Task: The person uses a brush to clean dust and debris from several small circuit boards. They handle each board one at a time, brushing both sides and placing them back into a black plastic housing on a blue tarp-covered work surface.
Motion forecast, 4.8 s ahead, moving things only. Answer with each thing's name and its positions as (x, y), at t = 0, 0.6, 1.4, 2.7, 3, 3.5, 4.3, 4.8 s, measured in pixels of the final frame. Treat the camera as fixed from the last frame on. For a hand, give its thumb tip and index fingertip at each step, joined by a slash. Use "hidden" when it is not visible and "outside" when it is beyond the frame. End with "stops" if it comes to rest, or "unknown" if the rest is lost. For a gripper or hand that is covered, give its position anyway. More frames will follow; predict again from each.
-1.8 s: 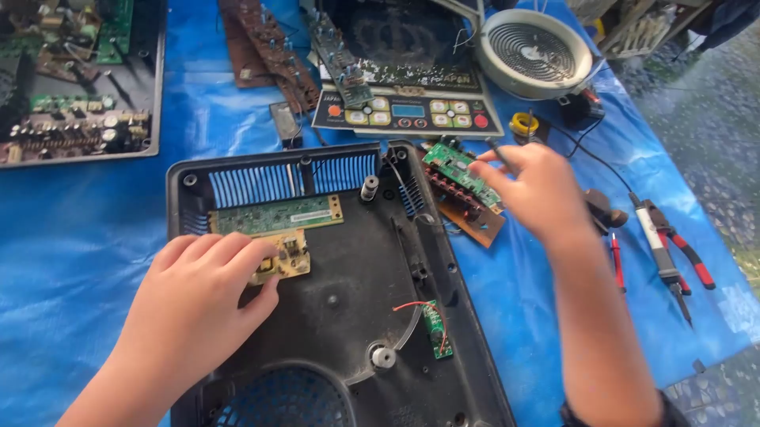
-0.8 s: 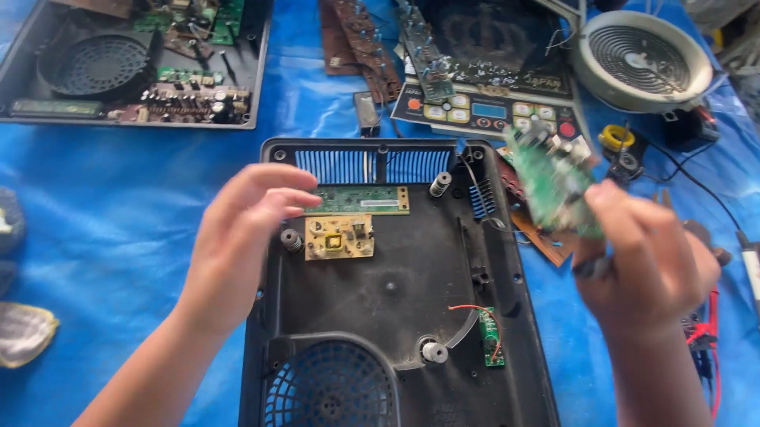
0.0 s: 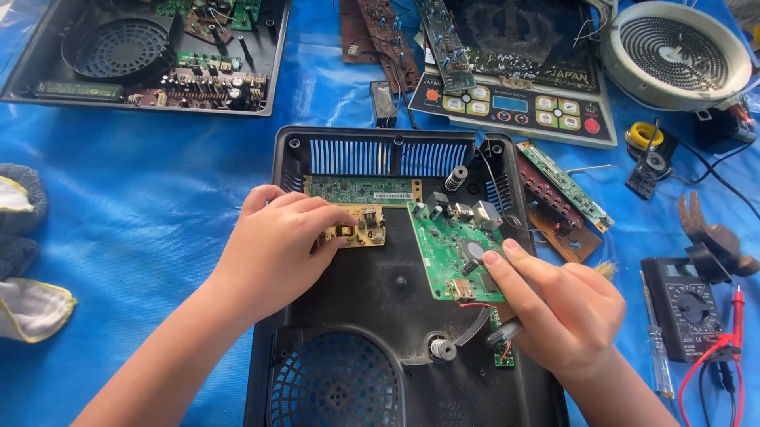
green circuit board with metal ports: (458, 251) (450, 257) (447, 261) (460, 260) (458, 263) stops
left hand: (332, 235)/(347, 230) (334, 232)/(347, 226) (340, 233)/(349, 227) (309, 245)/(334, 222) (337, 228)/(351, 219) (316, 237)/(326, 252) (315, 235)/(324, 248) (320, 234)/(336, 238)
right hand: (495, 272)/(489, 259) (498, 276)/(481, 264) (497, 282)/(480, 266) (496, 272)/(489, 267) (514, 286)/(491, 264) (512, 285)/(488, 264) (497, 298)/(490, 262) (502, 287)/(489, 268)

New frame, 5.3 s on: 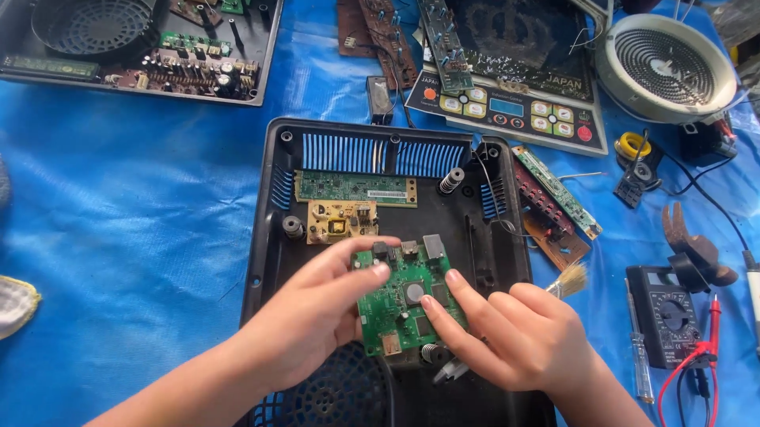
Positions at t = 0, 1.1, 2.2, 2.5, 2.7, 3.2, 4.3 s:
green circuit board with metal ports: (406, 297) (372, 285) (367, 286) (357, 275) (356, 270) (349, 259) (375, 294)
dark-handled paintbrush: (505, 329) (448, 335) (431, 366) (436, 357) (431, 360) (506, 317) (483, 334)
left hand: (386, 267)/(406, 248) (364, 260)/(395, 226) (366, 274)/(398, 227) (349, 258)/(380, 214) (345, 254)/(374, 208) (333, 239)/(352, 195) (371, 277)/(405, 242)
right hand: (455, 317)/(428, 304) (463, 387)/(443, 381) (459, 426)/(433, 390) (464, 420)/(438, 380) (504, 394)/(467, 398) (537, 341)/(500, 324) (498, 391)/(465, 360)

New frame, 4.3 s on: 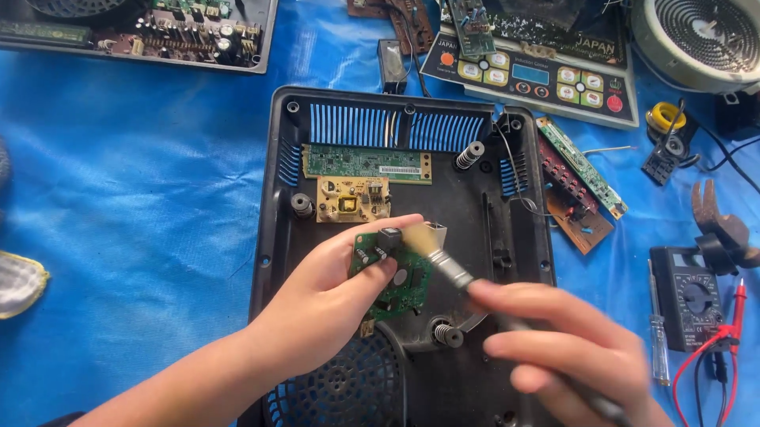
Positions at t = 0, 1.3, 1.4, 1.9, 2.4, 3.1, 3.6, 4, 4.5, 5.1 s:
green circuit board with metal ports: (393, 275) (421, 267) (422, 265) (416, 267) (413, 270) (397, 275) (381, 259) (382, 253) (369, 241) (369, 234)
dark-handled paintbrush: (511, 320) (523, 351) (511, 358) (525, 340) (493, 351) (483, 338) (520, 316) (520, 312) (496, 309) (519, 279)
left hand: (389, 258)/(424, 221) (371, 318)/(440, 237) (371, 317)/(435, 234) (403, 296)/(446, 230) (397, 285)/(438, 223) (385, 266)/(421, 213) (367, 252)/(401, 196) (367, 249)/(396, 190) (349, 228)/(372, 186) (341, 207)/(337, 174)
right hand: (527, 380)/(490, 345) outside outside/(568, 408) outside/(579, 404) (510, 422)/(481, 359) outside/(501, 414) (533, 344)/(508, 321) (538, 361)/(515, 345) (513, 349)/(478, 337) (541, 301)/(514, 286)

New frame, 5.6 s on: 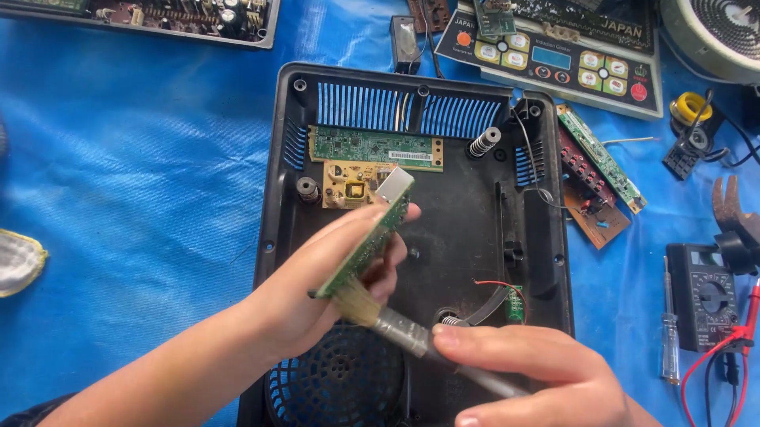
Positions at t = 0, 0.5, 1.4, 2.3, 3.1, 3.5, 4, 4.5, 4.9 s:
green circuit board with metal ports: (368, 240) (363, 265) (351, 246) (350, 254) (350, 249) (365, 260) (380, 269) (379, 267) (377, 262)
dark-handled paintbrush: (457, 362) (476, 324) (475, 332) (506, 301) (510, 308) (484, 338) (532, 304) (500, 340) (494, 330)
left hand: (382, 213)/(423, 214) (401, 252)/(445, 235) (377, 225)/(429, 196) (390, 213)/(436, 203) (384, 207)/(430, 191) (387, 220)/(438, 212) (417, 240)/(446, 236) (416, 251)/(446, 227) (410, 241)/(435, 221)
right hand: outside/(466, 420) outside/(476, 407) (512, 415)/(486, 385) (536, 359)/(498, 347) (538, 372)/(501, 349) outside/(488, 398) (570, 385)/(550, 379) outside/(517, 393) outside/(501, 399)

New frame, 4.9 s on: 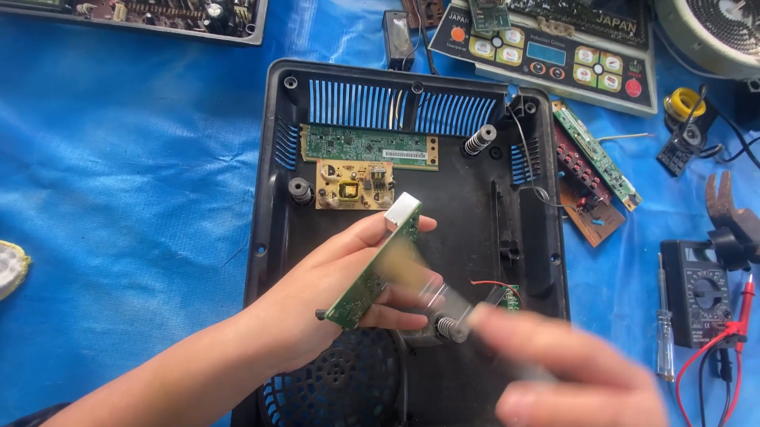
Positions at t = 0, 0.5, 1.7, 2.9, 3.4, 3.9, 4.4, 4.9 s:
green circuit board with metal ports: (373, 268) (373, 264) (369, 269) (358, 262) stops
dark-handled paintbrush: (493, 338) (489, 328) (493, 320) (455, 357) (465, 333) (492, 322) (497, 330) (514, 312)
left hand: (407, 247)/(432, 226) (397, 240)/(423, 218) (409, 247)/(434, 231) (386, 233)/(422, 221) (390, 242)/(422, 225) (389, 234)/(423, 220) (390, 231)/(425, 219) (392, 228)/(426, 227)
right hand: outside/(501, 409) (542, 389)/(509, 376) (551, 398)/(520, 373) outside/(465, 411) (481, 409)/(471, 392) (525, 373)/(500, 360) (530, 372)/(537, 344) (541, 357)/(528, 337)

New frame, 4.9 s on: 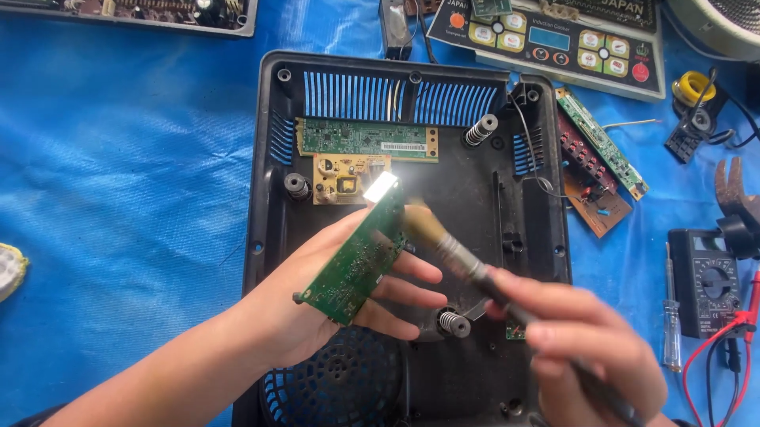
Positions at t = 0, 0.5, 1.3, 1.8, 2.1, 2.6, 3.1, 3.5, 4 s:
dark-handled paintbrush: (517, 311) (487, 323) (468, 343) (445, 381) (448, 363) (442, 380) (453, 349) (489, 307) (467, 333)
left hand: (390, 226)/(426, 223) (390, 236)/(426, 215) (389, 230)/(426, 217) (388, 232)/(425, 219) (385, 235)/(424, 215) (383, 225)/(416, 210) (383, 223)/(416, 211) (378, 216)/(410, 205) (377, 213)/(410, 206)
right hand: (545, 357)/(532, 336) (529, 406)/(507, 378) outside/(498, 403) (502, 422)/(445, 368) outside/(463, 409) outside/(440, 362) outside/(462, 404) (515, 365)/(485, 351) (503, 391)/(472, 368)

